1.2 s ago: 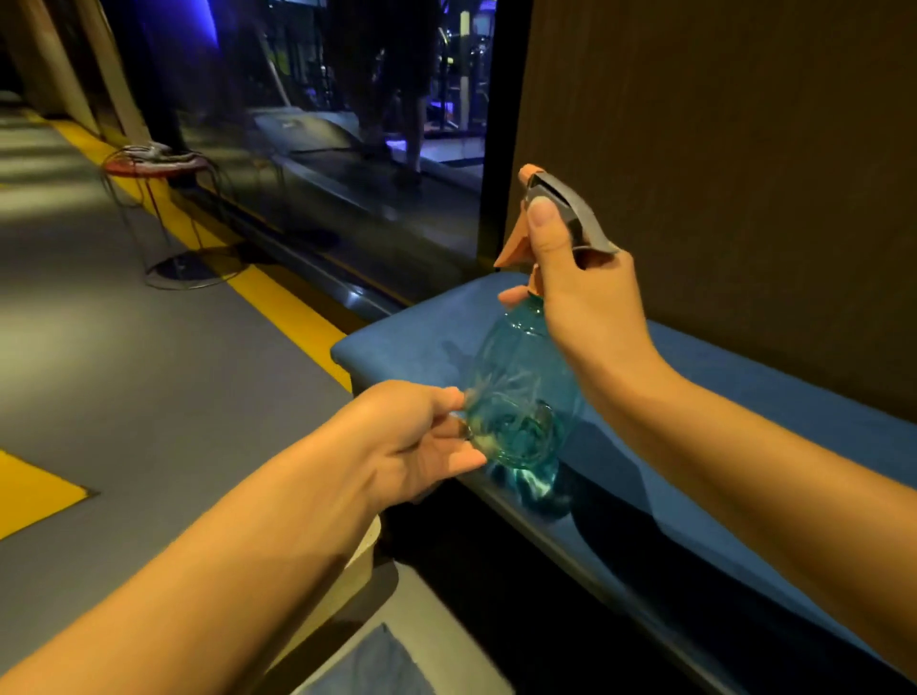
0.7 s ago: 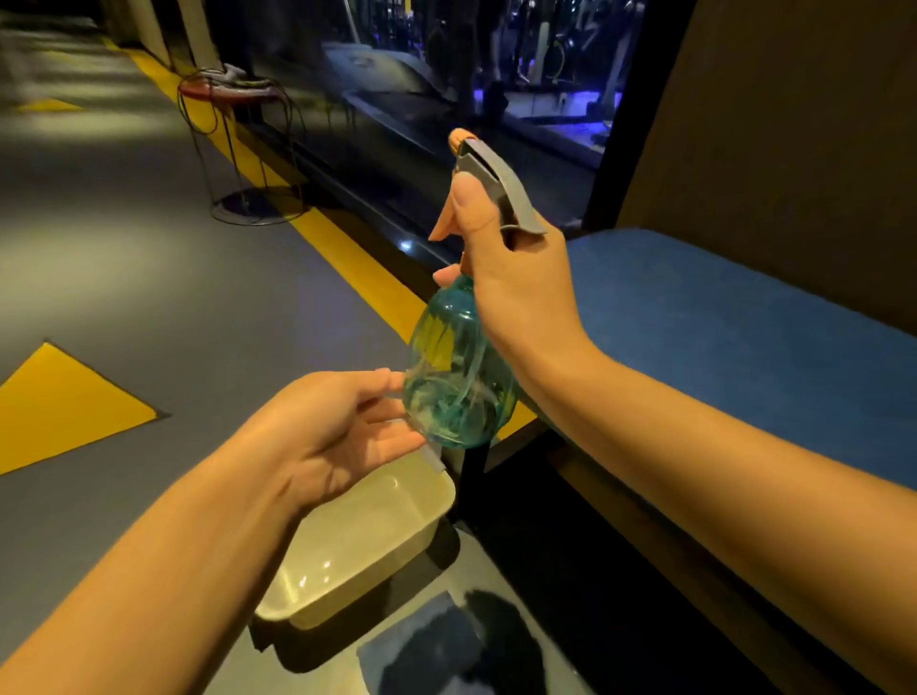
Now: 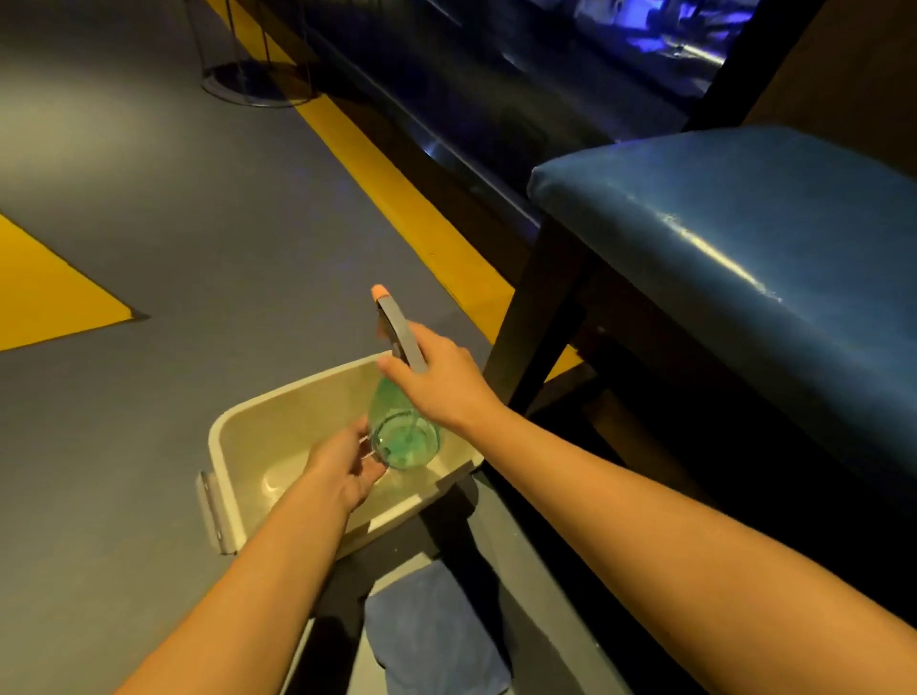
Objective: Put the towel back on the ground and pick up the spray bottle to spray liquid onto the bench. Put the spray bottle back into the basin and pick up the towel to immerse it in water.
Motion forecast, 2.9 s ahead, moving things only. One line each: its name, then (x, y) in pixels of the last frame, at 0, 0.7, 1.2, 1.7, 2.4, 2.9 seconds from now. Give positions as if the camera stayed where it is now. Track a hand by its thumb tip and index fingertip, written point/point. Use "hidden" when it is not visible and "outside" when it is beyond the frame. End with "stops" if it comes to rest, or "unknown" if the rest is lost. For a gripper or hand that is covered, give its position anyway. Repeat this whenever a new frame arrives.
green spray bottle: (404, 394) (403, 426) (407, 432) stops
left hand: (372, 426)/(384, 426) (389, 436)/(395, 438) (388, 447)/(399, 445) (375, 410)/(384, 392) (392, 650)/(373, 648) (414, 630)/(409, 622)
right hand: (379, 354)/(381, 324) (390, 401)/(394, 383) (396, 409)/(406, 404) (426, 392)/(422, 377) (462, 589)/(482, 571) (450, 611)/(462, 611)

